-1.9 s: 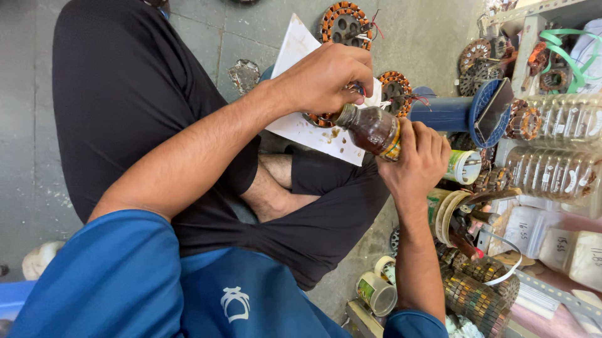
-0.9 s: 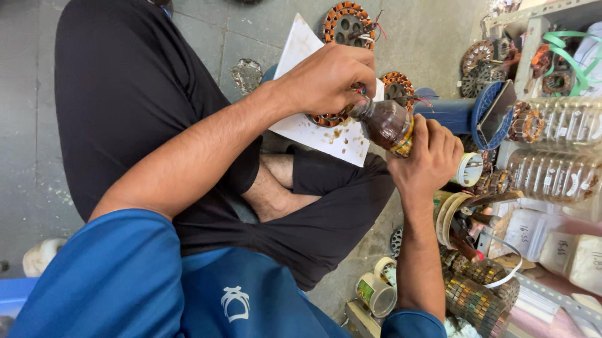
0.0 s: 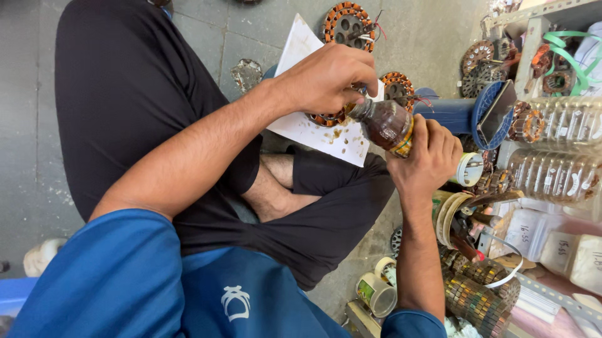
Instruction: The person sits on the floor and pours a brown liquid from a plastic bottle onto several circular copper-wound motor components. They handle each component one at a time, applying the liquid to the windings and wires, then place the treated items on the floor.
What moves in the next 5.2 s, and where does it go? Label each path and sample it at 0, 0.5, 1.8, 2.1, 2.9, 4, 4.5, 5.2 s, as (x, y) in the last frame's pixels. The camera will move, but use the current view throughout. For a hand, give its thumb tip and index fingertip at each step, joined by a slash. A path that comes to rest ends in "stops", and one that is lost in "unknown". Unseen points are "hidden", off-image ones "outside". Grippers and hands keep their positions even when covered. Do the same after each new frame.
plastic bottle of brown liquid: (393, 129) (379, 144) (396, 138) (390, 141) (394, 138) (387, 141) (393, 139) (395, 137)
left hand: (361, 105)/(368, 94) (369, 221)/(411, 224) (371, 110)/(365, 95) (369, 108)/(365, 95) (360, 104)/(364, 92) (353, 99)/(370, 96) stops
right hand: (393, 140)/(415, 115) (378, 155)/(404, 128) (389, 147)/(417, 127) (389, 150)/(415, 126) (399, 149)/(421, 125) (391, 147)/(415, 125) (400, 147)/(420, 123) (402, 147)/(419, 125)

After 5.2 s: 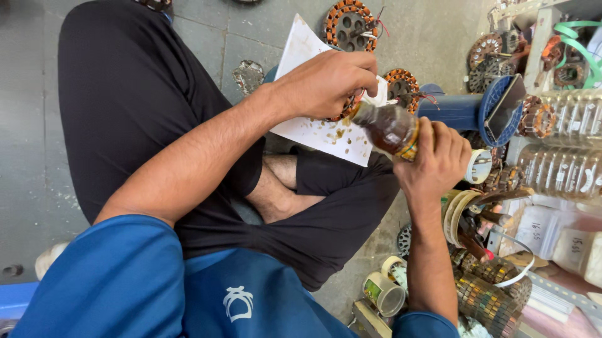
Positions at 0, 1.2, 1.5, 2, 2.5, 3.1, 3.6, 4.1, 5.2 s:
plastic bottle of brown liquid: (398, 132) (396, 133) (392, 134) (393, 135) (394, 135) (395, 132) (443, 137) (423, 146) (387, 154)
copper-wound motor stator: (333, 95) (334, 93) (332, 93) (335, 94) (336, 95) (333, 95) (350, 95) (362, 102) hidden
left hand: (356, 96)/(367, 92) (361, 96)/(366, 93) (358, 97)/(364, 94) (362, 96)/(371, 97) (357, 95)/(368, 95) (358, 97)/(369, 96) (371, 97)/(376, 88) (371, 94)/(396, 76) unknown
right hand: (406, 142)/(423, 119) (403, 141)/(421, 119) (405, 142)/(420, 119) (405, 141)/(421, 118) (404, 142)/(423, 120) (397, 139)/(422, 118) (412, 130)/(464, 138) (403, 142)/(431, 138) unknown

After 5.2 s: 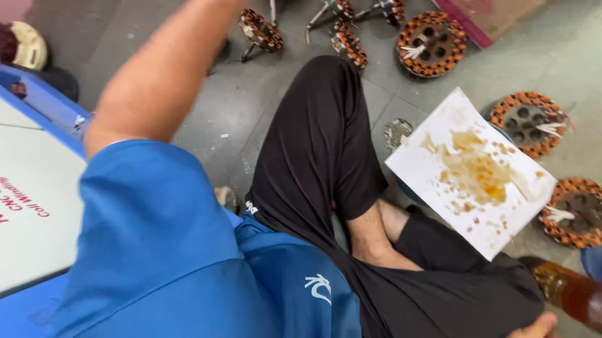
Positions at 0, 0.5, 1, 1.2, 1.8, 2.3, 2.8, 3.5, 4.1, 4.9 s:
copper-wound motor stator: hidden (112, 22) (134, 44) (141, 51) hidden hidden hidden hidden hidden hidden

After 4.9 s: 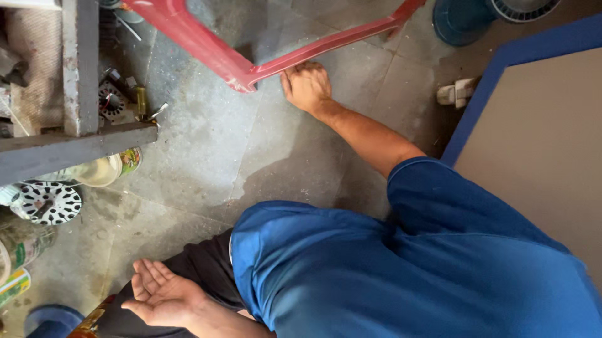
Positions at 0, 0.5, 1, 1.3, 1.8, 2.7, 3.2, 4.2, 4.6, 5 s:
left hand: (124, 309)/(137, 277) (117, 314)/(129, 282) (111, 304)/(125, 274) (104, 286)/(121, 258) (121, 283)/(127, 251) (124, 256)/(130, 230) (131, 276)/(144, 246) (180, 230)/(199, 198) (191, 150)/(167, 161) (170, 126)/(144, 127)
right hand: (283, 74)/(287, 69) (282, 79)/(285, 75) (304, 91)/(312, 87) (311, 99)/(320, 101) (302, 120)/(306, 115) outside outside (203, 206)/(188, 195) (237, 151)/(227, 139) (263, 151)/(261, 136)

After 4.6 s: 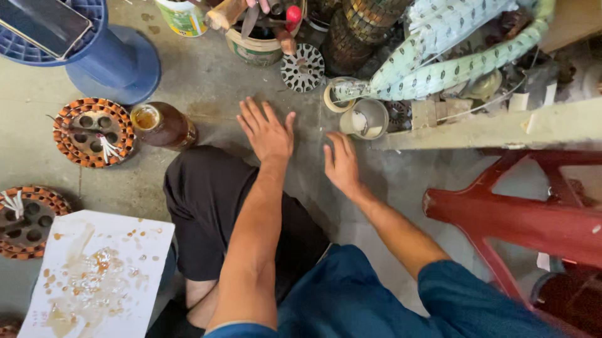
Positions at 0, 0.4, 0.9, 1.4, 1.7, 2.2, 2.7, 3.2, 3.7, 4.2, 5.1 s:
plastic bottle of brown liquid: (166, 126) (166, 126) (166, 126) (166, 126) (166, 126) (166, 126) (166, 126) (166, 126) (166, 126) (166, 126) (181, 132)
copper-wound motor stator: hidden hidden hidden (42, 305) (42, 305) (42, 305) (42, 305) (42, 305) (42, 305) outside (110, 251)
left hand: (293, 115)/(263, 102) (284, 81)/(265, 62) (313, 100)/(300, 77) (282, 115)/(334, 94) (290, 113)/(328, 90) (352, 118)/(376, 115) (162, 293)/(158, 235) outside (55, 334)/(49, 334) outside (97, 292)/(80, 296)
right hand: (326, 147)/(328, 134) (341, 163)/(347, 153) (339, 158)/(345, 147) (309, 171)/(314, 140) (279, 190)/(281, 158) (321, 119)/(325, 83) (227, 189)/(224, 176) (190, 182)/(189, 171) (182, 183)/(180, 171) (229, 137)/(247, 121) (185, 159)/(162, 120)

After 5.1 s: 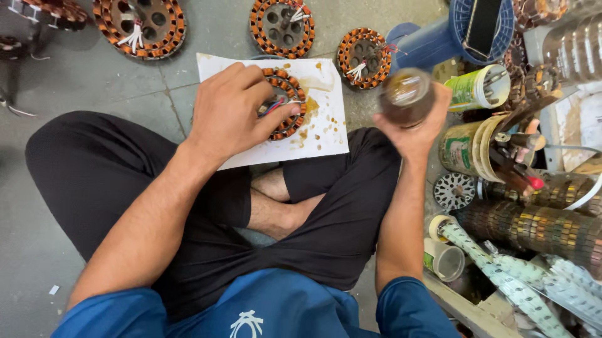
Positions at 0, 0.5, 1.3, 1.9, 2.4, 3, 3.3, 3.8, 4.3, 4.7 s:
plastic bottle of brown liquid: (407, 100) (350, 107) (345, 109) (349, 106) (351, 107) (355, 110) (354, 114) (352, 108) stops
left hand: (292, 109)/(267, 98) (296, 103)/(300, 90) (300, 103)/(304, 90) (301, 106)/(305, 91) (299, 106)/(303, 91) (295, 102)/(298, 90) stops
right hand: (376, 115)/(427, 84) (353, 128)/(360, 85) (343, 132)/(350, 88) (341, 129)/(350, 86) (354, 130)/(358, 88) (358, 131)/(362, 88) (360, 135)/(363, 94) (360, 128)/(365, 89) stops

